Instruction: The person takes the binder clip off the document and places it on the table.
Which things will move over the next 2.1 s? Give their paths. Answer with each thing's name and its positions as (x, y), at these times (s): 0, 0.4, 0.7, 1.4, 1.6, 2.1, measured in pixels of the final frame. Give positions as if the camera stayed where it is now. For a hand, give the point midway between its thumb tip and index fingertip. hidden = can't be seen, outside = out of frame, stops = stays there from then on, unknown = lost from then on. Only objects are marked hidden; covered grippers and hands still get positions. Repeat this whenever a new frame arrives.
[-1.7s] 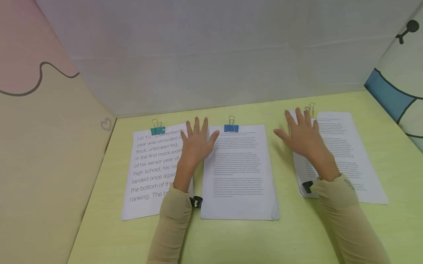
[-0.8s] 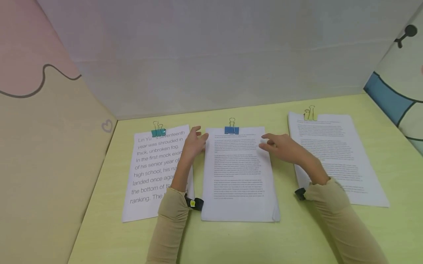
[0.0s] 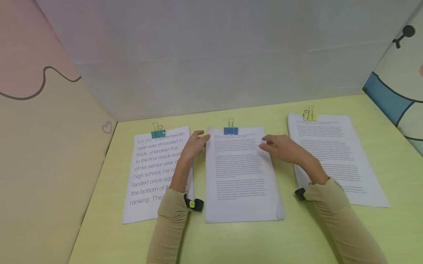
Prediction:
small-print paper stack: (241, 172) (240, 172) (240, 173) (241, 173) (241, 173) (236, 164)
blue binder clip: (231, 131) (231, 131) (231, 131) (231, 131) (231, 129) (227, 119)
left hand: (206, 133) (214, 140) (210, 138) (215, 141) (215, 141) (209, 132)
right hand: (260, 145) (260, 145) (260, 145) (260, 145) (261, 140) (250, 119)

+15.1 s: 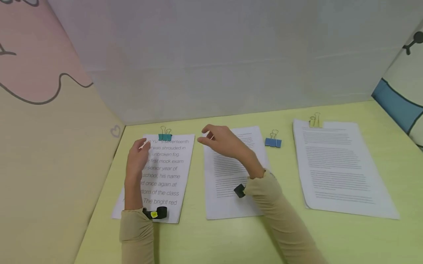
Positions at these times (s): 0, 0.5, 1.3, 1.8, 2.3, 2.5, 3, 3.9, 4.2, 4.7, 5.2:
large-print paper stack: (159, 176) (159, 176) (159, 176) (161, 175) (162, 173) (162, 170) (159, 162) (175, 160) (183, 162) (191, 167) (192, 169)
teal binder clip: (165, 137) (165, 137) (165, 137) (165, 137) (165, 135) (166, 130) (159, 116) (183, 112) (193, 115) (210, 124) (213, 127)
left hand: (145, 140) (144, 146) (137, 149) (132, 151) (138, 154) (138, 149) (132, 139) (150, 131) (160, 132) (174, 134) (177, 136)
right hand: (199, 137) (195, 147) (192, 150) (187, 153) (188, 152) (189, 149) (202, 133) (225, 115) (226, 113) (219, 117) (215, 120)

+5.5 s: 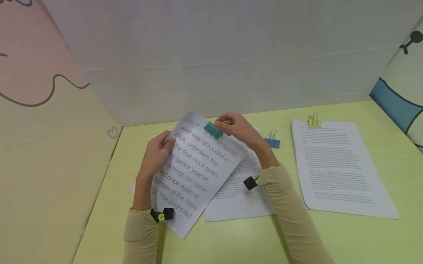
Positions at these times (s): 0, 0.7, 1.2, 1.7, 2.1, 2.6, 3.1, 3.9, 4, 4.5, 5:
large-print paper stack: (190, 172) (193, 173) (188, 173) (185, 170) (180, 166) (173, 163) (166, 161) (162, 160) stops
teal binder clip: (213, 130) (215, 131) (221, 122) (221, 117) (222, 117) (221, 119) (219, 124) (216, 127) (216, 127) (214, 130) (213, 133)
left hand: (176, 138) (177, 139) (172, 140) (166, 138) (158, 136) (148, 135) (139, 135) stops
right hand: (215, 125) (217, 128) (224, 119) (222, 114) (221, 115) (220, 116) (217, 118) (215, 119) (214, 119) (213, 122) (211, 124)

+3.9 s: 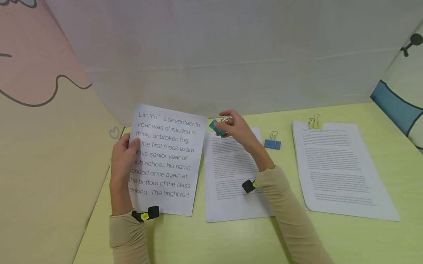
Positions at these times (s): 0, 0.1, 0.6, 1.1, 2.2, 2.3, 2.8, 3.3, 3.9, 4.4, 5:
large-print paper stack: (163, 160) (163, 160) (163, 159) (164, 159) (160, 163) (160, 163) (154, 165) (152, 165) stops
teal binder clip: (217, 128) (217, 128) (216, 131) (214, 133) (209, 142) (209, 142) (207, 146) (205, 153) (204, 155) (202, 159) (197, 164)
left hand: (137, 135) (137, 135) (137, 135) (138, 136) (134, 140) (134, 140) (127, 142) (126, 144) (124, 144) (118, 145) (120, 147)
right hand: (216, 120) (215, 120) (214, 123) (213, 125) (206, 135) (205, 136) (203, 138) (200, 144) (198, 147) (196, 150) (192, 155)

